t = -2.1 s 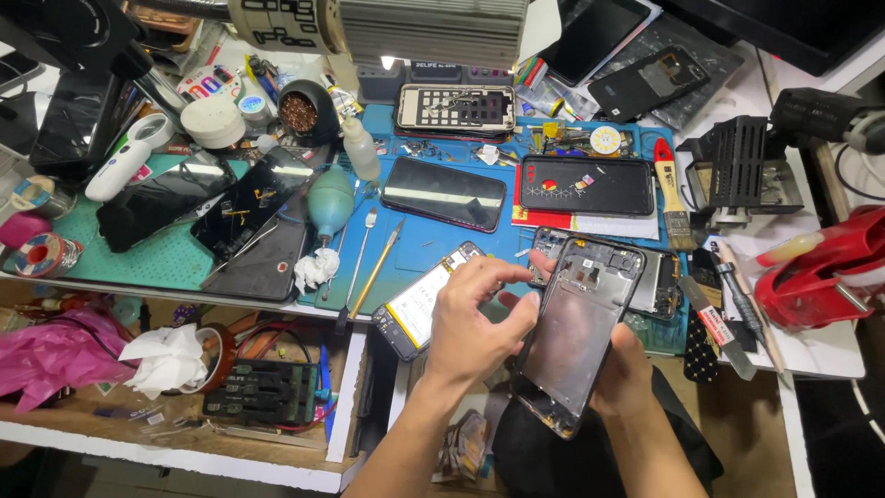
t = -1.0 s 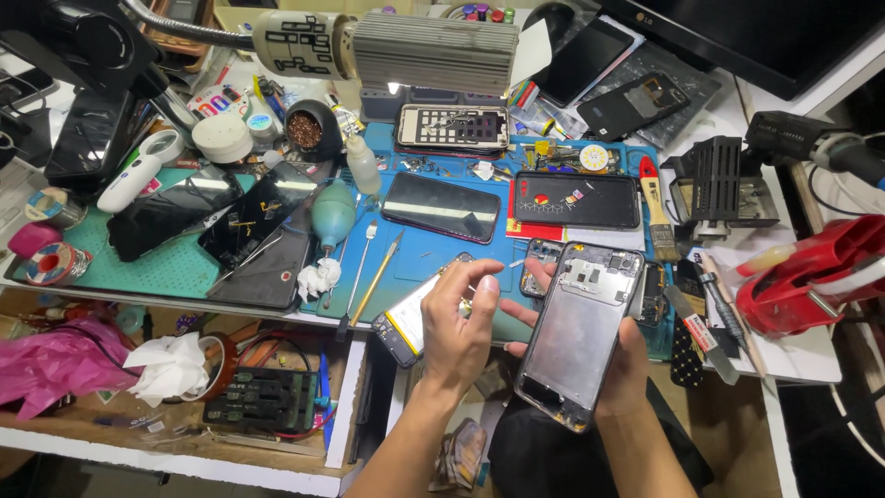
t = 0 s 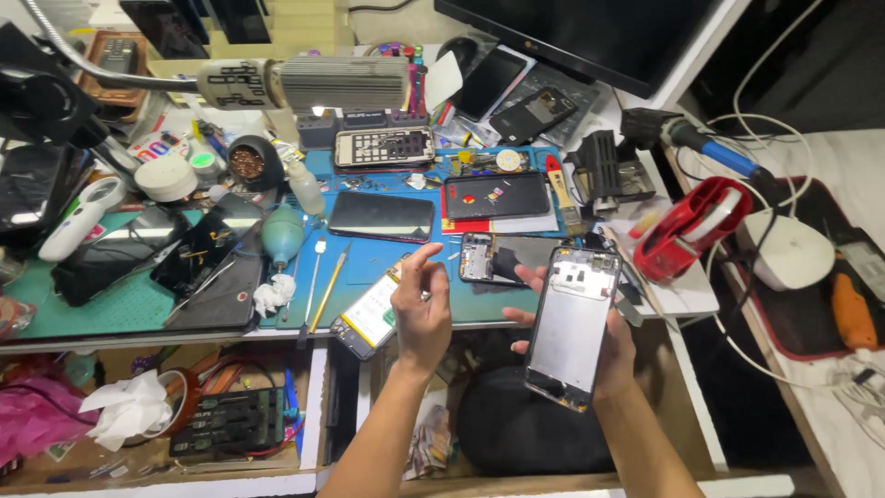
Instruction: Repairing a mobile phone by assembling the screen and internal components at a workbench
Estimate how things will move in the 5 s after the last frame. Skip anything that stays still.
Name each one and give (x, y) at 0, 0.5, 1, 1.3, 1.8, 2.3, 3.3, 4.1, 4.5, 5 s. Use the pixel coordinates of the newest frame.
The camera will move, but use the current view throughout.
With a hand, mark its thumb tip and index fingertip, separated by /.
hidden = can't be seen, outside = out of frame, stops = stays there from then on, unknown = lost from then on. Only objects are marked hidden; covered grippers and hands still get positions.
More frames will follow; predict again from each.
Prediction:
black phone back housing: (573, 328) (661, 380) (675, 386) (676, 387) (680, 384) (682, 384) (694, 391) (624, 382) (593, 375) (581, 365)
left hand: (438, 269)/(439, 247) (622, 243)/(621, 244) (708, 243)/(693, 248) (704, 239)/(695, 242) (696, 250)/(688, 266) (679, 244)/(672, 264) (671, 259)/(657, 252) (547, 323)/(545, 310) (566, 362)/(547, 320) (554, 349)/(532, 311)
right hand: (618, 314)/(538, 268) (725, 378)/(623, 297) (739, 384)/(635, 312) (740, 386)/(638, 315) (745, 385)/(645, 318) (747, 386)/(648, 321) (762, 388)/(665, 317) (682, 385)/(592, 316) (629, 368)/(574, 308) (618, 351)/(561, 310)

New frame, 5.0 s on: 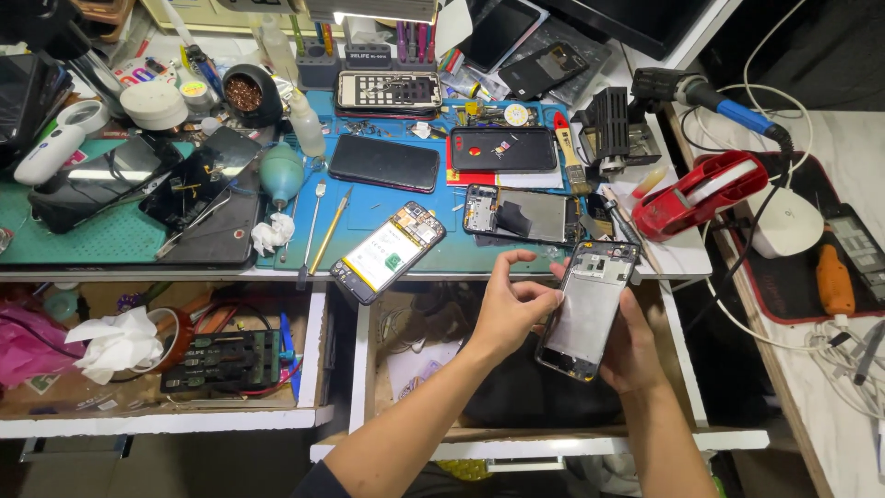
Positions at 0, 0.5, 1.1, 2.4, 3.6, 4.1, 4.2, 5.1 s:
black phone back housing: (588, 310) (578, 299) (585, 296) (584, 282) (592, 273) (597, 277) (590, 278) (580, 276)
left hand: (560, 296)/(538, 261) (551, 289)/(525, 258) (553, 288)/(524, 261) (555, 289)/(522, 256) (535, 263)/(539, 263) (541, 265)/(549, 269) stops
right hand: (628, 294)/(570, 258) (601, 285)/(634, 239) (573, 313)/(570, 277) (563, 291)/(562, 268) (545, 299)/(566, 262) (554, 305)/(575, 270) (549, 309)/(568, 272) (543, 315)/(552, 275)

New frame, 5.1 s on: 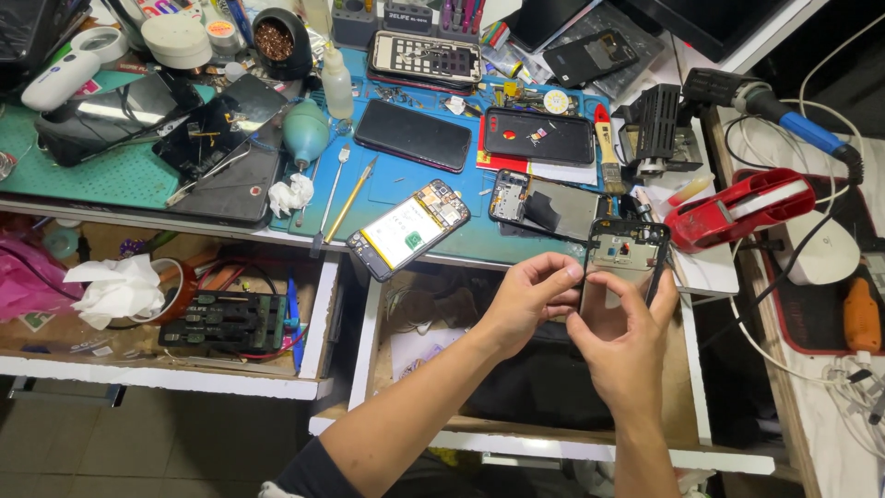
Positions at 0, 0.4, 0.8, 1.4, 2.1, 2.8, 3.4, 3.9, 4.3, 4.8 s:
black phone back housing: (621, 282) (620, 282) (614, 279) (612, 279) (614, 280) (618, 295) (627, 297) (639, 289) (656, 268) (650, 295)
left hand: (579, 271)/(575, 276) (579, 271)/(574, 275) (577, 268)/(573, 269) (575, 266)/(578, 265) (576, 268)/(578, 247) (584, 304)/(608, 276) (584, 294)/(604, 262) (582, 312)/(600, 246) (609, 307)/(624, 287) (600, 289)/(610, 308)
right hand: (575, 317)/(591, 277) (574, 317)/(591, 277) (572, 313)/(589, 272) (569, 314)/(585, 270) (573, 313)/(589, 270) (602, 333)/(624, 284) (600, 333)/(629, 284) (599, 322)/(633, 277) (627, 281)/(657, 265) (647, 304)/(645, 293)

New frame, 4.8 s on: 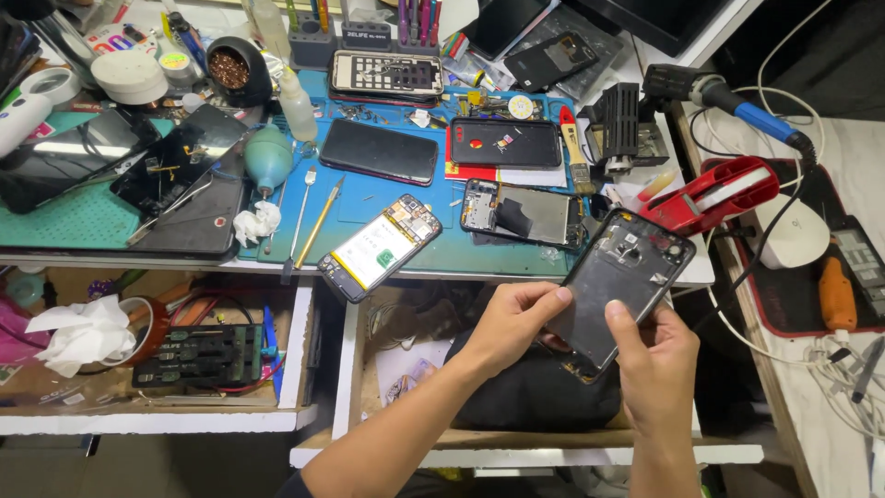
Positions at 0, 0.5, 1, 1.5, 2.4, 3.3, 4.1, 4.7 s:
black phone back housing: (617, 293) (587, 314) (576, 315) (568, 320) stops
left hand: (568, 291)/(580, 309) (551, 290)/(556, 295) (549, 293)/(549, 308) (544, 282)/(546, 281) (548, 285)/(554, 281) stops
right hand: (614, 303)/(612, 291) (592, 324)/(598, 348) (583, 331)/(586, 341) (577, 333)/(590, 362) (579, 338)/(589, 364) (576, 338)/(590, 370) (581, 343)/(580, 344) (578, 348)/(579, 343)

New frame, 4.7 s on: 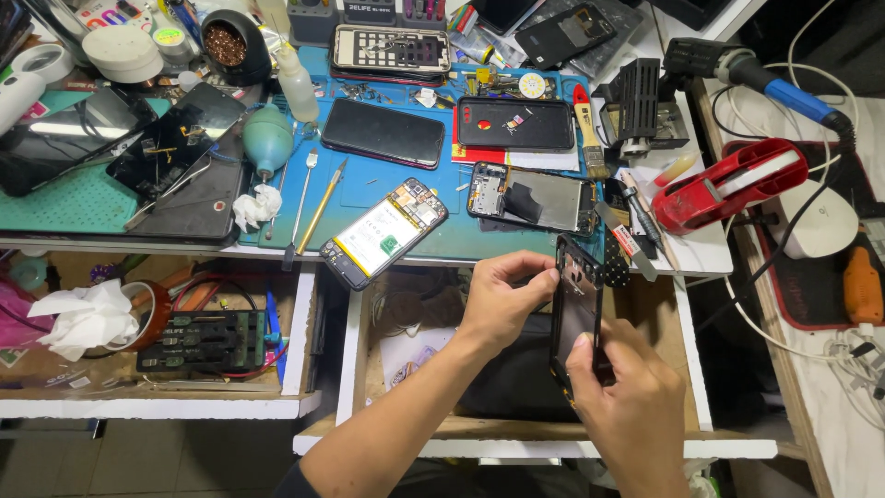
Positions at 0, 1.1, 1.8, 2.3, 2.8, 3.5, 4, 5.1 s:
black phone back housing: (577, 318) (514, 260) (523, 266) (525, 269) (525, 271) stops
left hand: (556, 273)/(561, 274) (485, 214)/(491, 211) (497, 222)/(502, 223) (503, 225)/(507, 225) (502, 227)/(508, 228) (502, 235)/(507, 234) (506, 230)/(512, 227) (507, 227)/(511, 228)
right hand: (587, 341)/(588, 335) (511, 265)/(500, 244) (519, 273)/(505, 267) (520, 281)/(507, 295) (522, 288)/(504, 297) (525, 292)/(507, 269) (529, 299)/(519, 300) (528, 298)/(517, 313)

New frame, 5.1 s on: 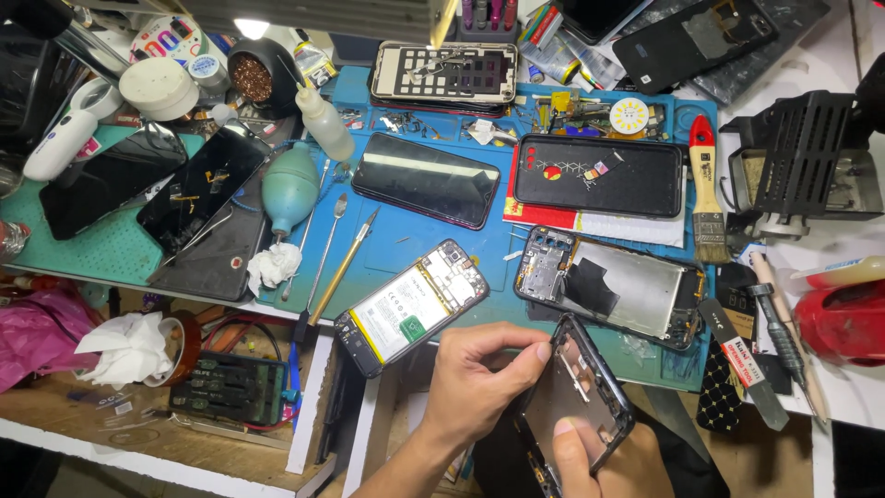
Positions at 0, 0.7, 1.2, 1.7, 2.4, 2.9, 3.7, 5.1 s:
right hand: (568, 428)/(555, 434) (563, 428)/(544, 417) (566, 427)/(545, 406) (565, 428)/(546, 414) (566, 430)/(546, 408) (565, 433)/(546, 413) (572, 437)/(572, 424) (563, 420)/(543, 399)

